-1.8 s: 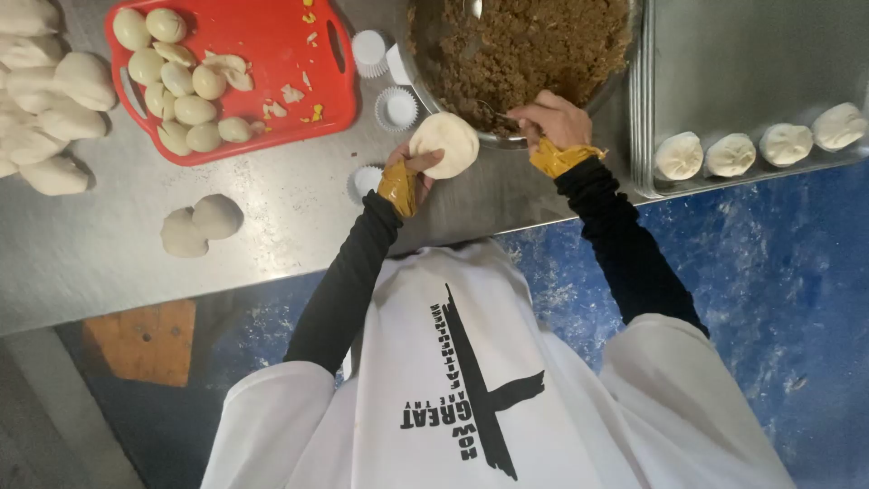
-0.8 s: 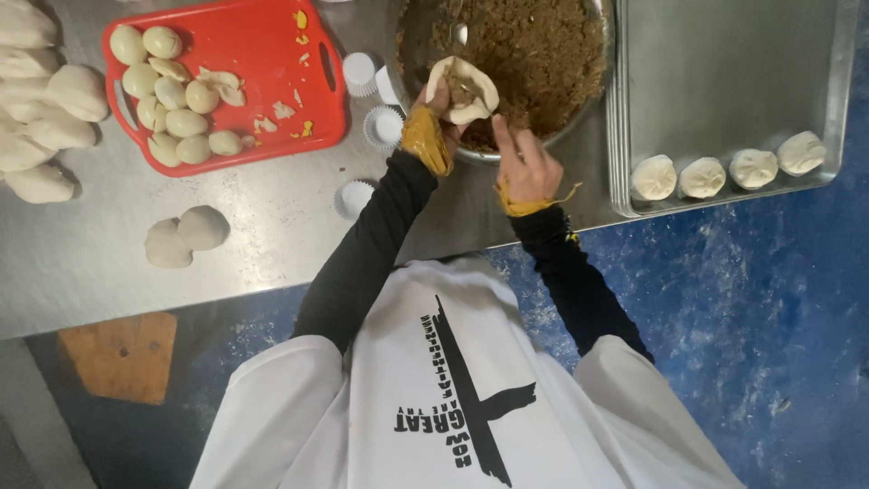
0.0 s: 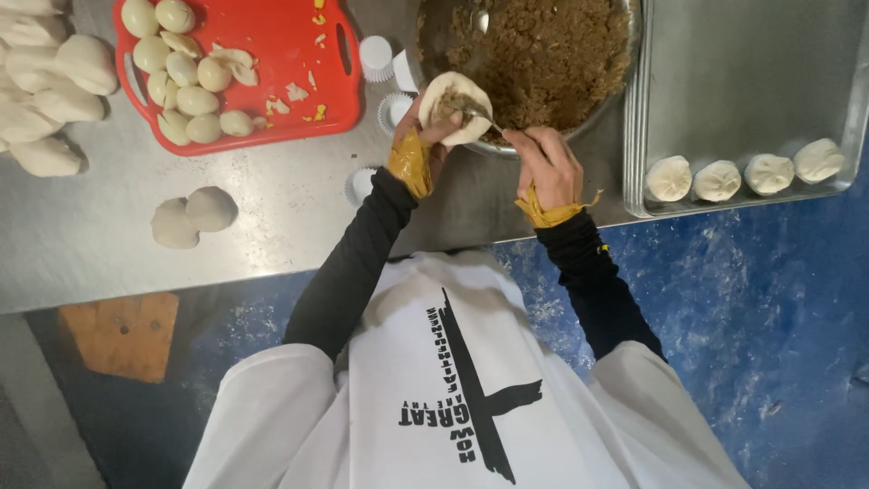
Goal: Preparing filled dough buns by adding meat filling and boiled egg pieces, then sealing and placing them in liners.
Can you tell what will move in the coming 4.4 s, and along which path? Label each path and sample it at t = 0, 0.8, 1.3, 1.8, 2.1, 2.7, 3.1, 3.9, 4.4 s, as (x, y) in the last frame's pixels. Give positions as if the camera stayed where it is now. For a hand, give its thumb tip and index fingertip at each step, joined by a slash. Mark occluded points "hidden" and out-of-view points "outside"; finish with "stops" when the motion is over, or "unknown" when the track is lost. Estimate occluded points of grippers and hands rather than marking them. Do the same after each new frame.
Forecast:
white dough wrapper / bun: (455, 109) (422, 133) (422, 133) (429, 125) (452, 107) (468, 99) (477, 102) (461, 120) (436, 165)
metal spoon: (490, 121) (518, 96) (504, 115) (520, 111) (528, 92) (514, 112) (514, 124) (536, 122) (532, 113)
left hand: (454, 115)/(451, 84) (422, 141)/(415, 112) (423, 142)/(416, 112) (423, 127)/(423, 101) (429, 90)/(444, 84) (449, 89)/(456, 68) (477, 104)/(468, 69) (455, 118)/(455, 87) (434, 173)/(426, 133)
right hand: (524, 153)/(510, 131) (529, 112)/(518, 88) (525, 117)/(511, 110) (545, 119)/(530, 109) (553, 111)/(543, 97) (530, 144)/(528, 124) (539, 158)/(534, 140) (550, 146)/(547, 128) (464, 175)/(465, 144)

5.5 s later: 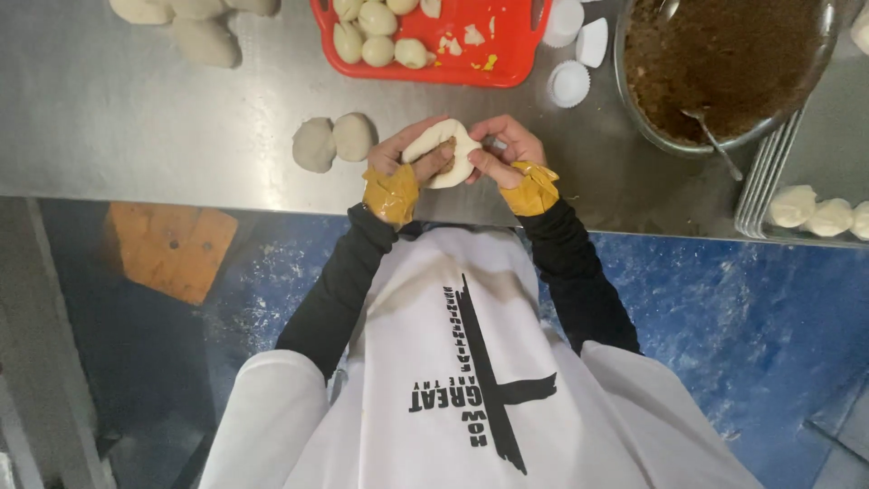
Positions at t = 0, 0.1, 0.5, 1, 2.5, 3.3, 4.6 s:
white dough wrapper / bun: (441, 152) (434, 154) (410, 156) (397, 151) (347, 170) (346, 177) (351, 162)
boiled egg piece: hidden hidden hidden hidden (405, 7) (413, 3) outside
left hand: (448, 151)/(444, 123) (440, 156)/(435, 125) (385, 170)/(382, 114) (382, 150)/(382, 123) (347, 167)/(342, 143) (344, 175)/(342, 152) (344, 158)/(348, 136)
right hand: (472, 156)/(475, 135) (460, 154)/(464, 124) (444, 158)/(442, 135) (421, 160)/(427, 136) (421, 15)/outside (411, 16)/outside outside

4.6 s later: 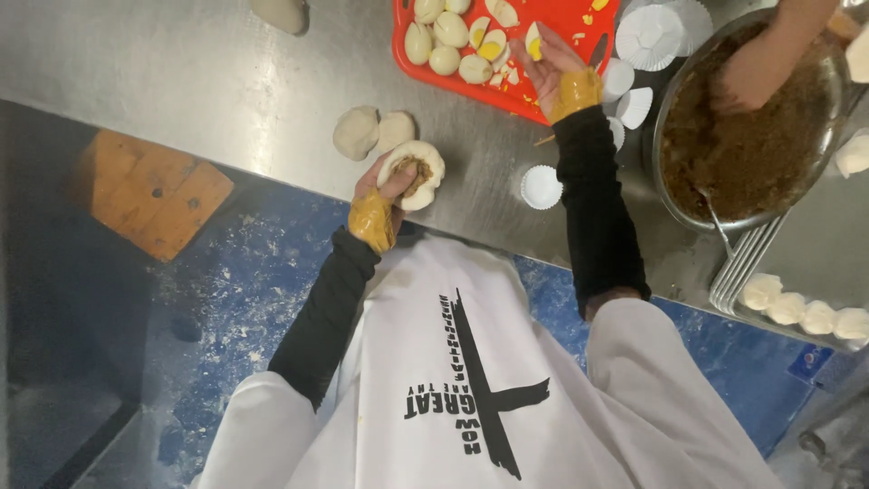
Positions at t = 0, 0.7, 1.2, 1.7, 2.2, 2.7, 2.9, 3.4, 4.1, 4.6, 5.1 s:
white dough wrapper / bun: (411, 174) (447, 168) (453, 173) (459, 171) (457, 164) (461, 163) (462, 163) (461, 152) (469, 158) (472, 161) (476, 168)
boiled egg piece: (534, 43) (462, 150) (465, 168) (467, 160) (461, 151) (466, 154) (471, 155) (462, 147) (475, 152) hidden hidden
left hand: (410, 169)/(413, 148) (454, 174)/(454, 144) (455, 166)/(465, 144) (454, 164)/(470, 141) (457, 157)/(468, 134) (459, 163)/(467, 133) (459, 163)/(469, 132) (444, 148)/(462, 117) (471, 162)/(477, 131) (478, 170)/(477, 133) (480, 162)/(489, 137)
right hand: (547, 50)/(540, 27) (477, 156)/(478, 134) (480, 169)/(477, 158) (492, 163)/(497, 149) (485, 165)/(488, 160) (495, 159)/(500, 146) (495, 164)/(503, 154) (489, 181)/(473, 168) (500, 174)/(507, 130) (499, 165)/(504, 142) (502, 166)/(510, 146)

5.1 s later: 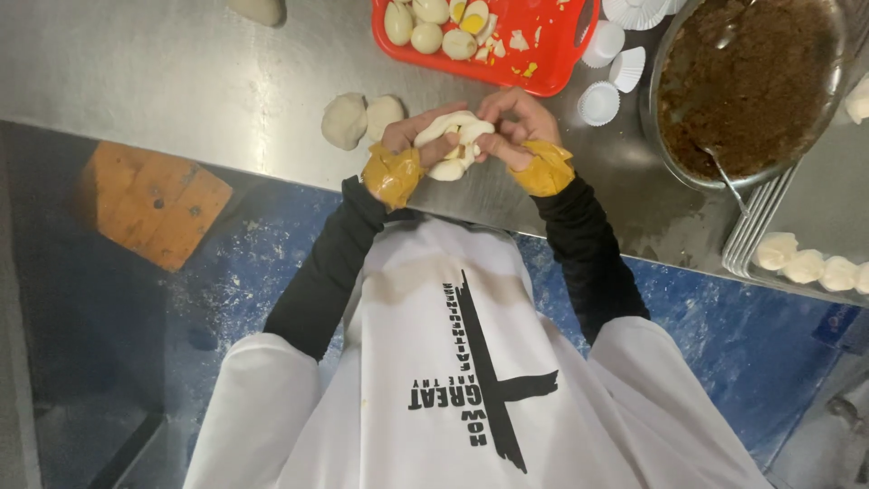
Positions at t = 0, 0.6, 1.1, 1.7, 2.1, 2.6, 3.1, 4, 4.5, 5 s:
white dough wrapper / bun: (454, 144) (457, 139) (446, 135) (446, 146) (460, 130) (459, 142) (461, 137) (465, 170) (502, 185) (512, 215)
left hand: (455, 137)/(464, 110) (453, 140)/(442, 85) (449, 138)/(441, 107) (446, 150)/(452, 118) (436, 112)/(453, 96) (421, 90)/(467, 115) (435, 73)/(466, 95) (493, 163)/(486, 92) (476, 137)/(505, 161) (463, 208)/(466, 200)
right hand: (481, 140)/(487, 117) (481, 143)/(487, 123) (473, 157)/(484, 141) (467, 152)/(467, 130) (479, 145)/(486, 128) (473, 152)/(481, 133) (481, 147)/(488, 133) (466, 181)/(469, 162) (521, 194)/(526, 181) (526, 219)/(522, 199)

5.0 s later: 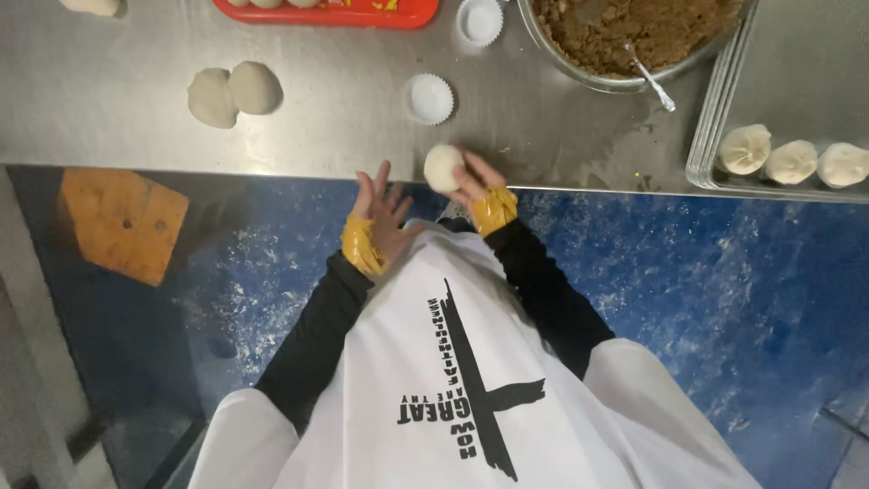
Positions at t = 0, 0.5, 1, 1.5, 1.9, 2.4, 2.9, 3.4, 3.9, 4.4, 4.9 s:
white dough wrapper / bun: (444, 168) (429, 101) (382, 118) (475, 149) (663, 199) (775, 106) stops
white paper liner: (428, 99) (428, 99) (453, 127) (477, 152) (664, 200) (775, 107) stops
round piece of dough: (254, 87) (254, 87) (254, 87) (254, 87) (254, 87) (254, 87) (254, 87) (254, 87) (270, 96) (349, 99) (394, 120)
left hand: (354, 174)/(386, 165) (309, 159)/(349, 149) (329, 96)/(376, 83) (421, 113)/(480, 113) (600, 171)/(601, 150) (597, 174)/(586, 155) (304, 158)/(309, 151) (194, 98)/(192, 93) (182, 126)/(188, 110) (329, 105)/(353, 88) (388, 114)/(417, 92)
right hand: (455, 170)/(453, 149) (431, 112)/(443, 81) (376, 141)/(394, 104) (460, 182)/(497, 137) (653, 216)/(690, 197) (754, 126)/(807, 118) (605, 176)/(619, 169) (336, 130)/(344, 115) (275, 103)/(283, 59) (368, 143)/(358, 80) (398, 208)/(403, 96)

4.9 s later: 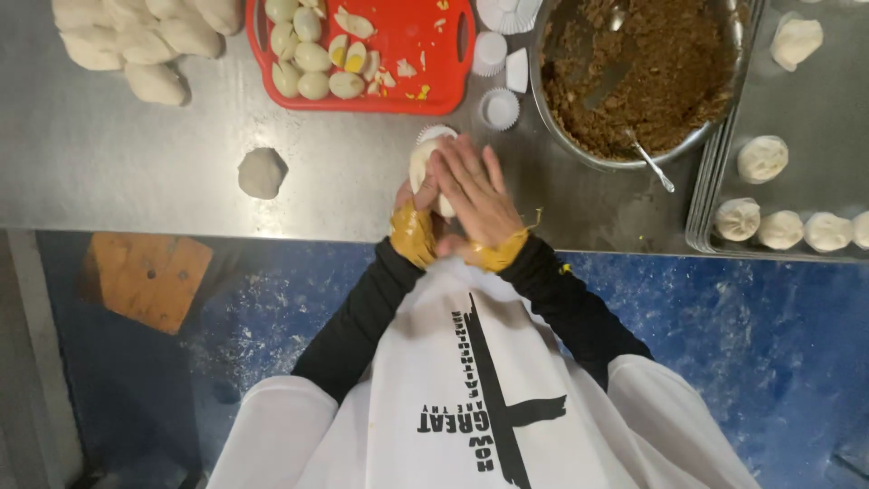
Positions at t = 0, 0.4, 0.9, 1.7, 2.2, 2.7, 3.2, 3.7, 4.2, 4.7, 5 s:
round piece of dough: (432, 173) (436, 167) (441, 166) (436, 172) (469, 187) (554, 203) (601, 230) (576, 205) (572, 183) (576, 161) (572, 159)
left hand: (427, 167)/(449, 148) (408, 161)/(440, 153) (449, 206)/(436, 170) (408, 161)/(448, 153) (435, 168)/(473, 155) (536, 201)/(544, 180) (599, 226)/(612, 185) (579, 216)/(574, 195) (580, 194)/(570, 172) (583, 172)/(572, 145) (578, 170)/(568, 144)
right hand: (434, 250)/(440, 153) (436, 260)/(448, 161) (429, 242)/(447, 151) (418, 234)/(440, 152) (498, 196)/(530, 142) (569, 200)/(576, 177) (605, 222)/(606, 201) (653, 188)/(671, 171) (676, 139)/(676, 124) (704, 105)/(733, 60) (674, 144)/(671, 103)

